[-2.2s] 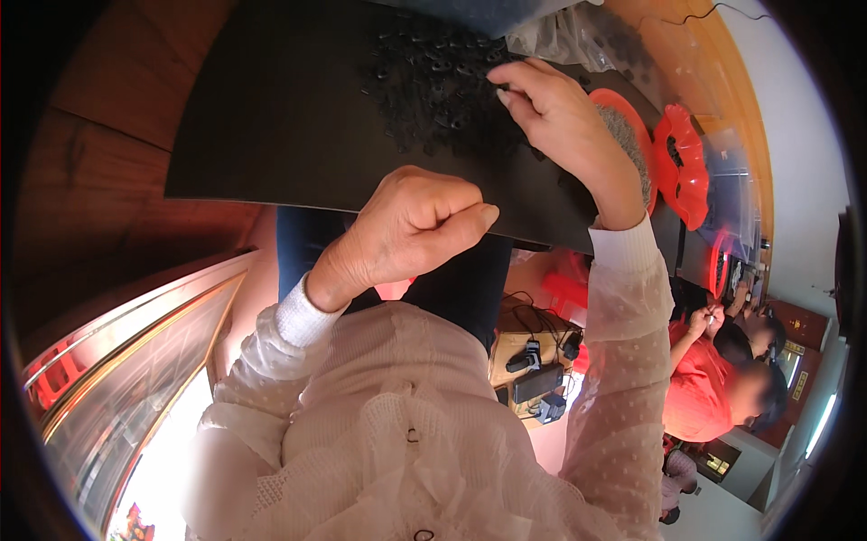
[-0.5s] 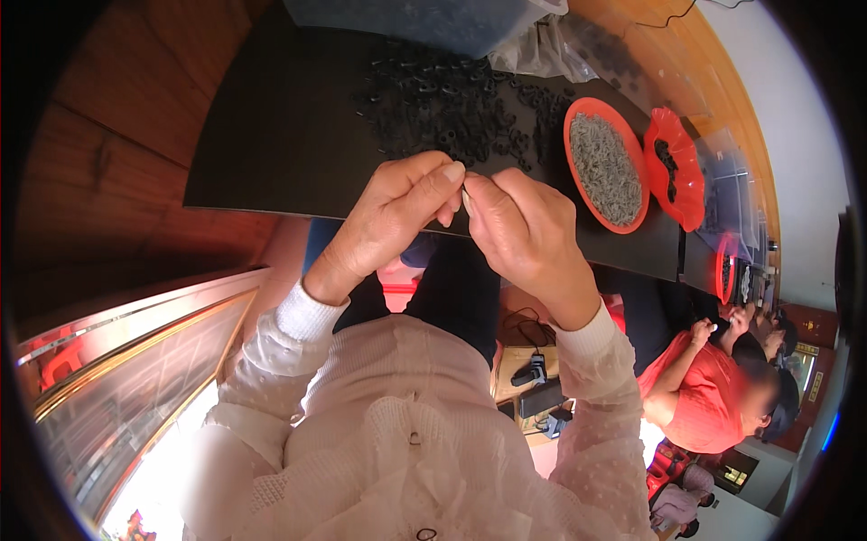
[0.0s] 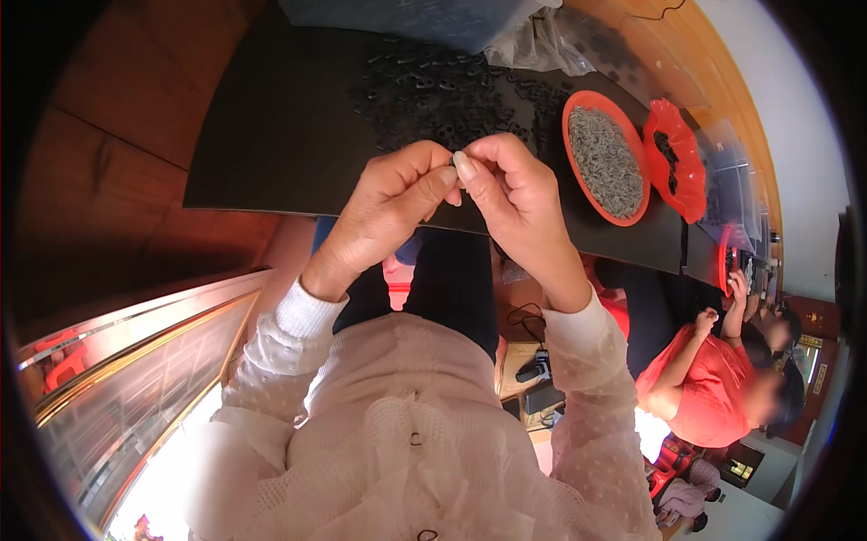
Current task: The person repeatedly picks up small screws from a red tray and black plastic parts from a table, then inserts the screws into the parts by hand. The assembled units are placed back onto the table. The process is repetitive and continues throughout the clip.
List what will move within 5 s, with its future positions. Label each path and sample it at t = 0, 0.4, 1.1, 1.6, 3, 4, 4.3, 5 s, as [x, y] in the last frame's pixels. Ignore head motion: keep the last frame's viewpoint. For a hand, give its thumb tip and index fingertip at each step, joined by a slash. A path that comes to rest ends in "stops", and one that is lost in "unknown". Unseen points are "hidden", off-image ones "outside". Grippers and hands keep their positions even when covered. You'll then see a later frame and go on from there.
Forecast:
small black plastic insert: [454, 161] [459, 182] [460, 194] [463, 197] [456, 204] [458, 193] [454, 191] [451, 189]
left hand: [454, 170]/[454, 188] [453, 186]/[455, 199] [450, 199]/[446, 212] [450, 201]/[448, 211] [446, 210]/[440, 216] [449, 196]/[447, 209] [447, 194]/[446, 207] [440, 190]/[447, 208]
right hand: [463, 166]/[473, 166] [470, 188]/[473, 176] [451, 137]/[457, 115] [484, 103]/[483, 94] [600, 151]/[600, 145] [600, 149]/[605, 150] [608, 147]/[618, 156] [607, 149]/[612, 150]

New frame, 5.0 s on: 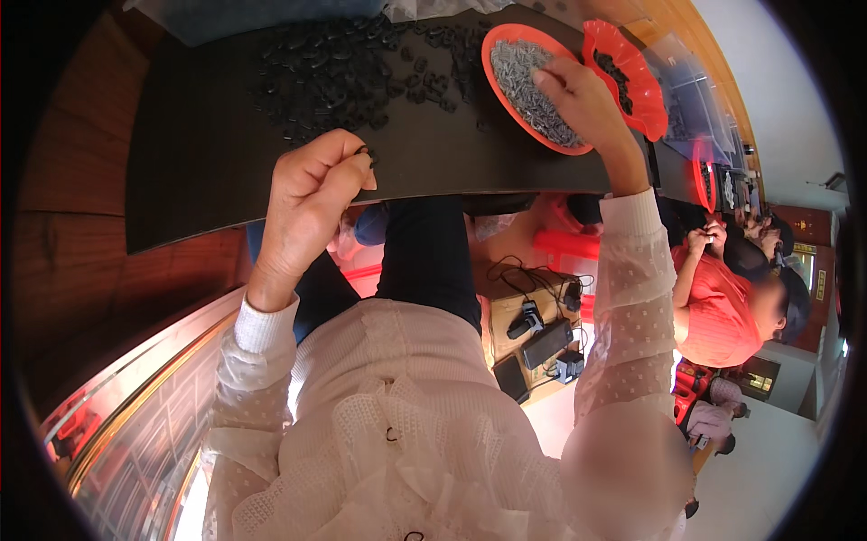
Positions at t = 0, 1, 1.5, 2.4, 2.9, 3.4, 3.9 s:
small black plastic insert: [367, 156] [365, 157] [367, 154] [365, 145] stops
left hand: [355, 160]/[368, 177] [359, 158]/[364, 179] [360, 157]/[363, 174] [354, 148]/[361, 168] stops
right hand: [541, 76]/[548, 76] [535, 89]/[544, 89] [548, 76]/[563, 84] [371, 115]/[393, 125] [365, 110]/[385, 127] [363, 112]/[386, 128] [357, 114]/[385, 133]

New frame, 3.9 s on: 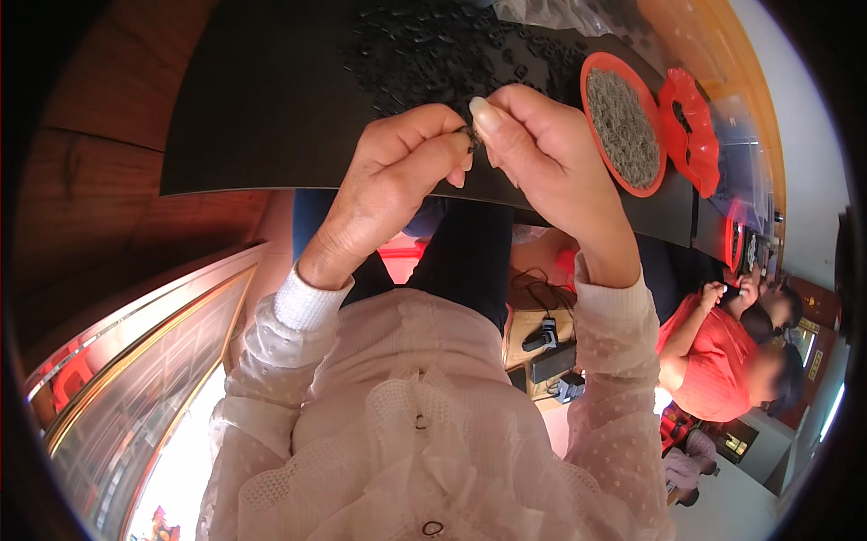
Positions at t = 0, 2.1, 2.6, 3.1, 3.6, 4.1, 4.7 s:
small black plastic insert: [467, 138] [479, 120] [487, 121] [480, 137] [471, 135] [466, 146] [471, 146]
left hand: [460, 139]/[464, 164] [474, 136]/[478, 156] [476, 129]/[483, 147] [472, 141]/[474, 161] [462, 145]/[457, 169] [457, 150]/[452, 173] [462, 158]/[458, 172]
right hand: [475, 112]/[491, 137] [493, 112]/[496, 126] [500, 124]/[492, 133] [499, 128]/[487, 137] [481, 124]/[486, 142] [484, 137]/[485, 147] [483, 140]/[490, 150]

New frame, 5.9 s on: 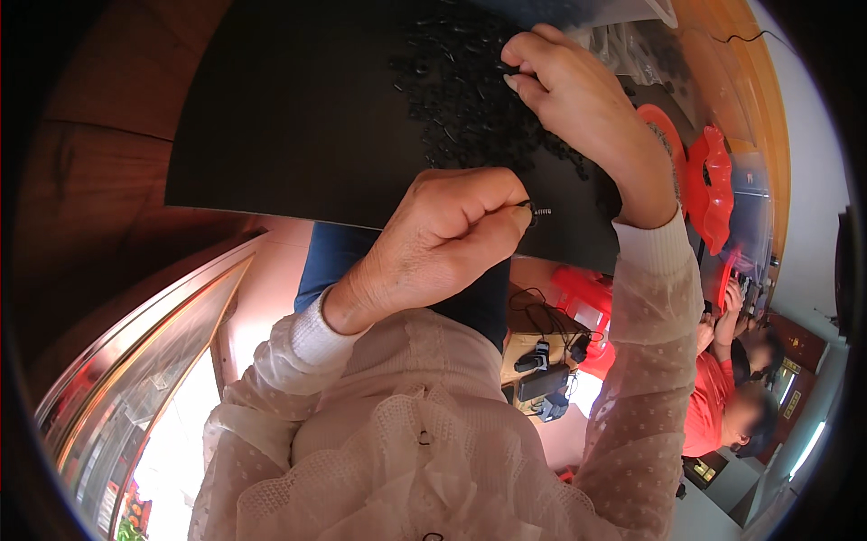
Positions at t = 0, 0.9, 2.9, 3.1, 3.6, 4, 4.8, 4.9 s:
small black plastic insert: [528, 211] [524, 202] [521, 187] [518, 184] [524, 180] [522, 198] hidden hidden
rounded black plastic housing: [511, 70] [562, 130] [535, 188] [532, 186] [536, 178] [531, 200] [529, 212] [531, 214]
left hand: [514, 218]/[509, 230] [509, 204]/[513, 223] [518, 190]/[519, 212] [515, 191]/[520, 211] [509, 184]/[521, 203] [512, 179]/[516, 204] [515, 202]/[506, 217] [514, 205]/[504, 224]
right hand: [519, 73]/[518, 61] [568, 110]/[550, 128] [539, 171]/[534, 179] [538, 169]/[529, 177] [505, 207]/[544, 164] [516, 219]/[533, 177] [515, 239]/[539, 186] [514, 244]/[538, 186]

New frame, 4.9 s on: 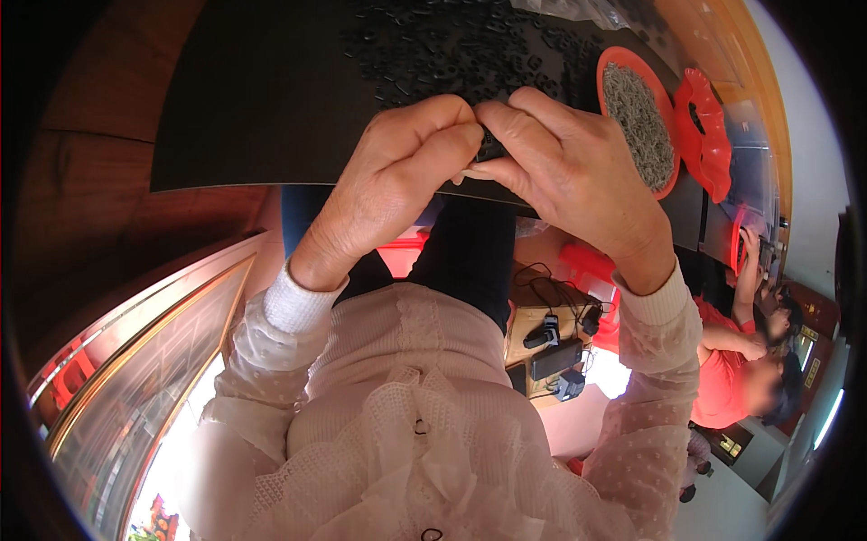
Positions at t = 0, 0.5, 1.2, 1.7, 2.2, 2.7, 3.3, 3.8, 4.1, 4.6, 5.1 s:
rounded black plastic housing: [489, 143] [485, 155] [491, 165] [496, 164] [492, 170] [486, 155] [482, 162] [688, 110] hidden hidden hidden
left hand: [466, 133]/[463, 158] [457, 152]/[462, 170] [466, 156]/[459, 179] [476, 156]/[465, 184] [474, 159]/[455, 179] [466, 155]/[447, 167] [451, 153]/[441, 176] [493, 136]/[446, 179] [494, 137]/[448, 177] [489, 161]/[443, 184] [493, 178]/[449, 191]
right hand: [479, 179]/[491, 114] [471, 190]/[502, 141] [473, 200]/[512, 163] [469, 194]/[513, 162] [467, 204]/[512, 167] [464, 183]/[504, 151] [480, 192]/[495, 153] [685, 120]/[670, 123] [724, 123]/[724, 127] [544, 73]/[540, 55] [510, 84]/[508, 66]

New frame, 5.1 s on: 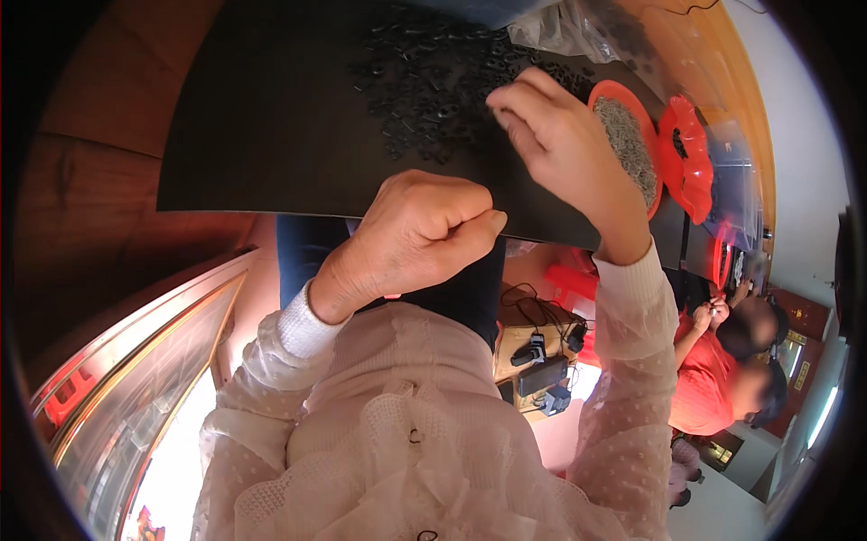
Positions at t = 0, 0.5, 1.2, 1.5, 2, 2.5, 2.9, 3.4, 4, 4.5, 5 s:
small black plastic insert: hidden [487, 150] [494, 171] [484, 177] [479, 184] [482, 193] [486, 182] stops
left hand: [488, 213]/[447, 226] [480, 214]/[440, 224] [483, 182]/[474, 190] [473, 187]/[466, 192] [469, 188]/[472, 199] [471, 193]/[471, 204] [473, 186]/[474, 201] stops
right hand: [506, 120]/[504, 103] [502, 156]/[508, 148] [506, 179]/[506, 177] [500, 190]/[504, 180] [616, 127]/[620, 124] [610, 129]/[616, 126] [628, 139]/[626, 140] [637, 136]/[633, 154] [619, 137]/[621, 137] [611, 146]/[618, 147] [629, 142]/[630, 147]

